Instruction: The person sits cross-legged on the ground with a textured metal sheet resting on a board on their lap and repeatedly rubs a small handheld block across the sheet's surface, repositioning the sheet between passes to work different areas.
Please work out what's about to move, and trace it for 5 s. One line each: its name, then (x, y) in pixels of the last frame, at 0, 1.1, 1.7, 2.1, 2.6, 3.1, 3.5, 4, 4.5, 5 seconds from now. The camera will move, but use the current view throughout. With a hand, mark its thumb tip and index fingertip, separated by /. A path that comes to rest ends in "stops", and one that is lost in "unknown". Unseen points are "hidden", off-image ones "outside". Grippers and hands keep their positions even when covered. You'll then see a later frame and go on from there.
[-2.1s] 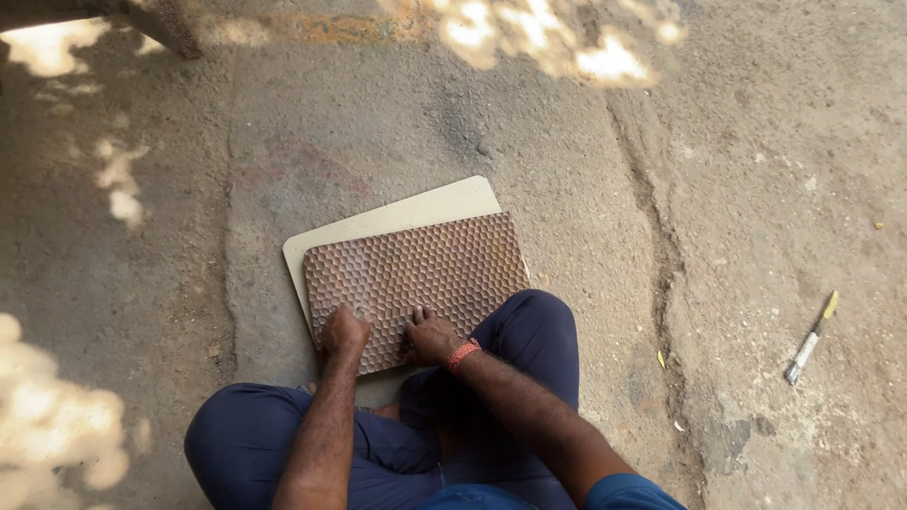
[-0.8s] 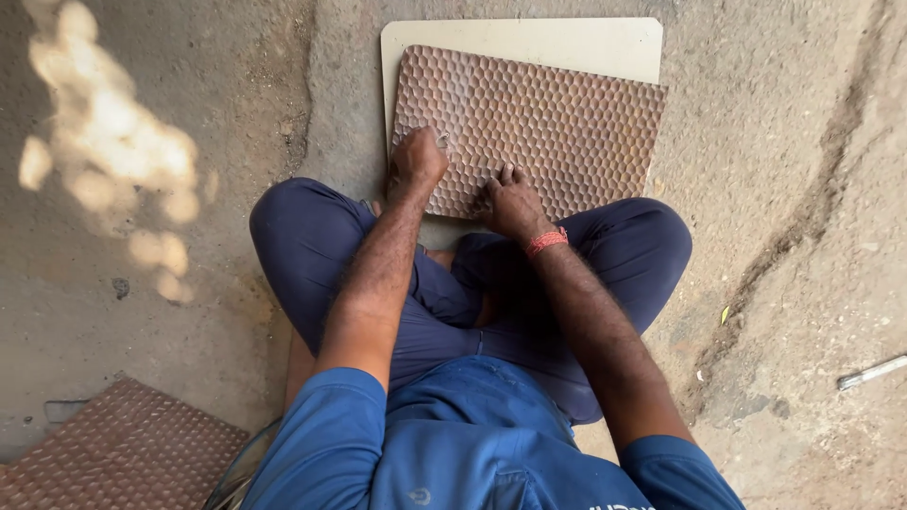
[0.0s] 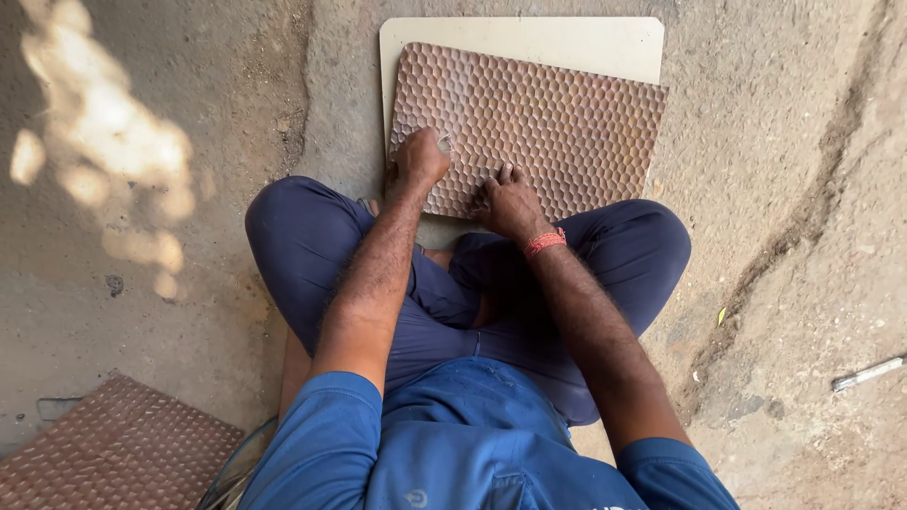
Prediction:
small folded sandpaper pad: (444, 144) (434, 138) (433, 137) (443, 150) (440, 144) (444, 150) (451, 176) (461, 197) (466, 181) (466, 181)
left hand: (445, 153)/(434, 142) (444, 140)/(430, 128) (443, 133)/(432, 126) (441, 156)/(436, 148) (445, 163)/(440, 152) (443, 151)/(433, 142) (456, 154)/(446, 147) (454, 177)/(455, 176) (449, 205)/(439, 171) (446, 216)/(419, 163)
right hand: (474, 217)/(487, 190) (475, 220)/(486, 190) (475, 221)/(488, 192) (475, 222)/(488, 193) (476, 221)/(490, 191) (476, 225)/(486, 198) (479, 200)/(493, 178) (451, 225)/(459, 184) (471, 190)/(463, 177) (467, 186)/(466, 177)

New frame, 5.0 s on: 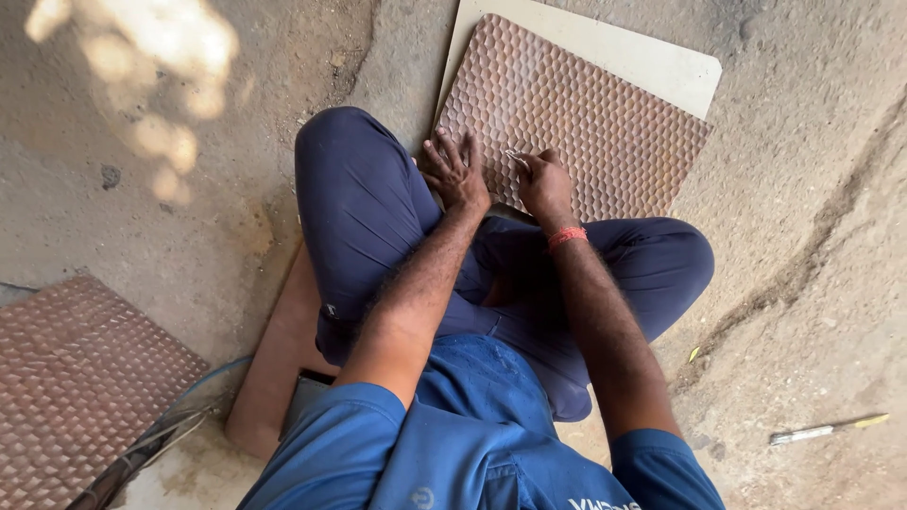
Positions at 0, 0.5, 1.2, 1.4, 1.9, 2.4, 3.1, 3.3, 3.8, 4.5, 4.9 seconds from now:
small folded sandpaper pad: (517, 160) (501, 144) (504, 145) (509, 154) (507, 158) (505, 160) (499, 157) (510, 147) (506, 153) (497, 156) (494, 148)
left hand: (480, 191)/(470, 131) (487, 188)/(478, 134) (479, 177)/(476, 135) (472, 177)/(473, 135) (472, 184)/(475, 134) (479, 194)/(469, 133) (474, 170)/(473, 133) (473, 173)/(472, 136) (473, 174)/(471, 136) (476, 169)/(472, 135) (468, 167)/(458, 134)
right hand: (518, 166)/(518, 156) (501, 158)/(503, 145) (502, 162)/(501, 148) (510, 156)/(512, 147) (511, 165)/(501, 152) (510, 162)/(505, 151) (504, 167)/(503, 162) (511, 156)/(509, 144) (515, 165)/(503, 154) (500, 171)/(499, 162) (499, 167)/(493, 156)

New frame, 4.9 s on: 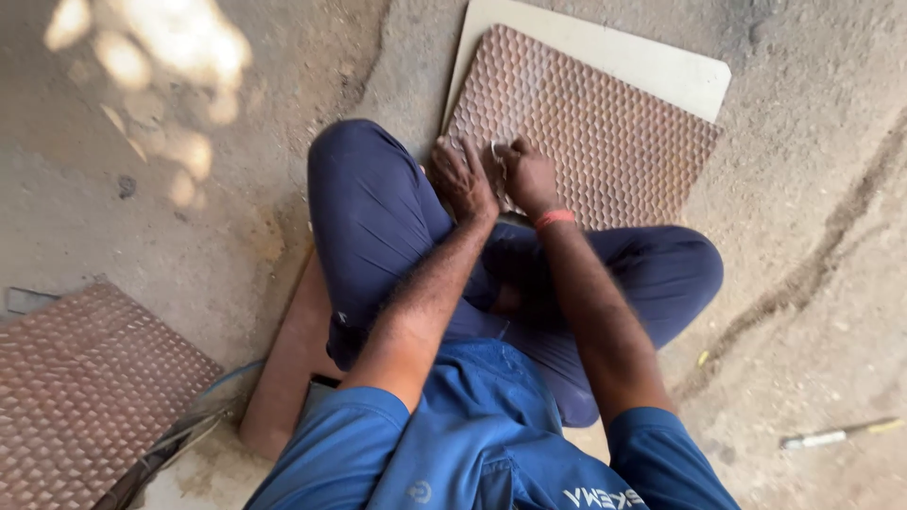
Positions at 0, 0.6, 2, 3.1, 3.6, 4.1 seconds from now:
small folded sandpaper pad: (499, 150) (496, 151) (494, 151) (497, 162) (491, 171) (488, 174)
left hand: (471, 170)/(462, 136) (465, 181)/(448, 148) (472, 186)/(464, 137) (474, 193)/(463, 141) (474, 188)/(465, 138) (465, 190)/(462, 144)
right hand: (504, 169)/(498, 158) (508, 167)/(494, 152) (499, 168)/(490, 156) (512, 178)/(492, 165) (503, 190)/(487, 166) (497, 184)/(482, 168)

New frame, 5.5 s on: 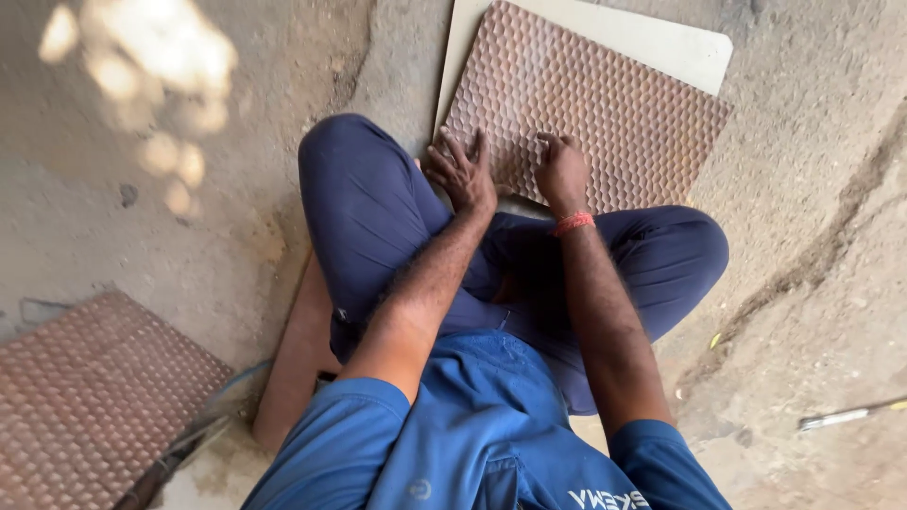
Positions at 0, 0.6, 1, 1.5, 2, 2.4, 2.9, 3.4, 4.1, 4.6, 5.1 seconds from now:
small folded sandpaper pad: (543, 146) (539, 148) (494, 177) (485, 140) (486, 124) (487, 111) (483, 128) (484, 129) (486, 130) (486, 129) (465, 107)
left hand: (484, 178)/(476, 127) (504, 173)/(492, 144) (496, 140)/(493, 150) (489, 136)/(475, 129) (473, 140)/(477, 136) (477, 137)/(478, 133) (477, 139)/(476, 127) (480, 139)/(475, 117) (479, 137)/(475, 119) (482, 135)/(477, 119) (475, 109)/(463, 104)
right hand: (546, 154)/(539, 136) (539, 156)/(540, 142) (492, 185)/(501, 158) (515, 179)/(552, 153) (503, 195)/(546, 154) (499, 200)/(545, 155) stops

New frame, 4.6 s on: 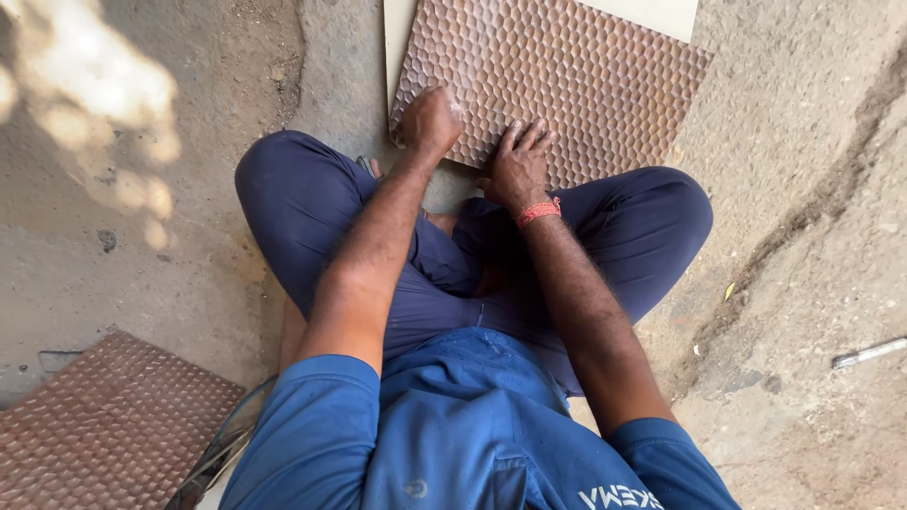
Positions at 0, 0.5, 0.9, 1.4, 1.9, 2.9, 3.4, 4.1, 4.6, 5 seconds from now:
small folded sandpaper pad: (455, 106) (425, 88) (453, 102) (440, 93) (396, 132) (430, 81) (401, 141) (468, 144) (490, 140) (503, 152)
left hand: (452, 113)/(443, 97) (437, 88)/(423, 85) (452, 109)/(443, 98) (446, 99)/(434, 89) (435, 106)/(431, 98) (434, 84)/(424, 77) (447, 126)/(448, 98) (466, 129)/(454, 126) (473, 113)/(451, 108) (445, 146)/(416, 85)
right hand: (478, 187)/(517, 124) (477, 186)/(518, 121) (478, 187)/(519, 123) (477, 187)/(520, 123) (477, 187)/(519, 123) (479, 184)/(519, 120) (485, 190)/(516, 123) (452, 194)/(469, 138) (493, 157)/(493, 133) (512, 150)/(519, 138)

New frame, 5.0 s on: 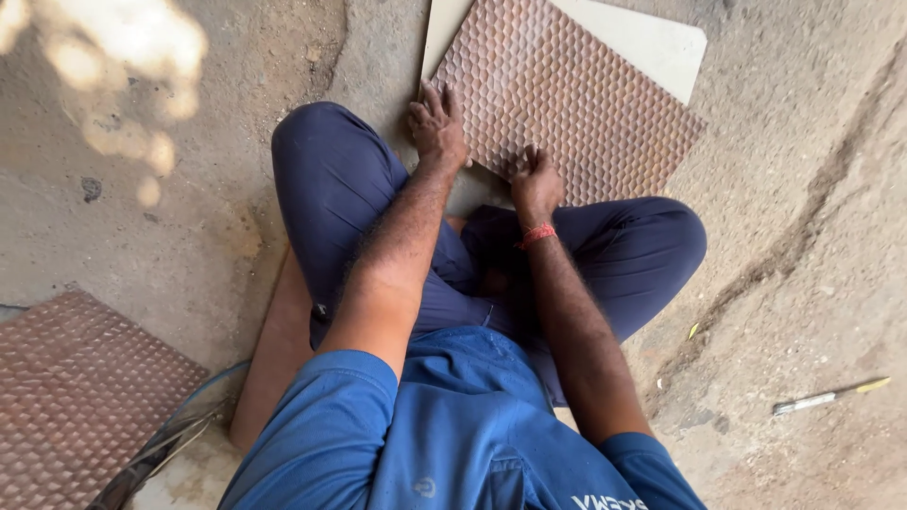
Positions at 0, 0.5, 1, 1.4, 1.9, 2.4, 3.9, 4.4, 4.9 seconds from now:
small folded sandpaper pad: (519, 162) (518, 153) (513, 141) (509, 139) (502, 138) (501, 138) (498, 139) (496, 140) (518, 144)
left hand: (461, 151)/(447, 89) (452, 141)/(439, 92) (471, 156)/(486, 114) (467, 171)/(482, 126) (472, 176)/(485, 130) (467, 191)/(484, 132) (464, 199)/(482, 133) (466, 208)/(483, 135) (466, 211)/(483, 137)
right hand: (528, 161)/(535, 152) (520, 153)/(526, 148) (509, 152)/(510, 137) (505, 139)/(509, 132) (489, 161)/(499, 144) (490, 161)/(493, 145) (491, 154)/(496, 146) (493, 159)/(493, 147) (509, 146)/(511, 151)

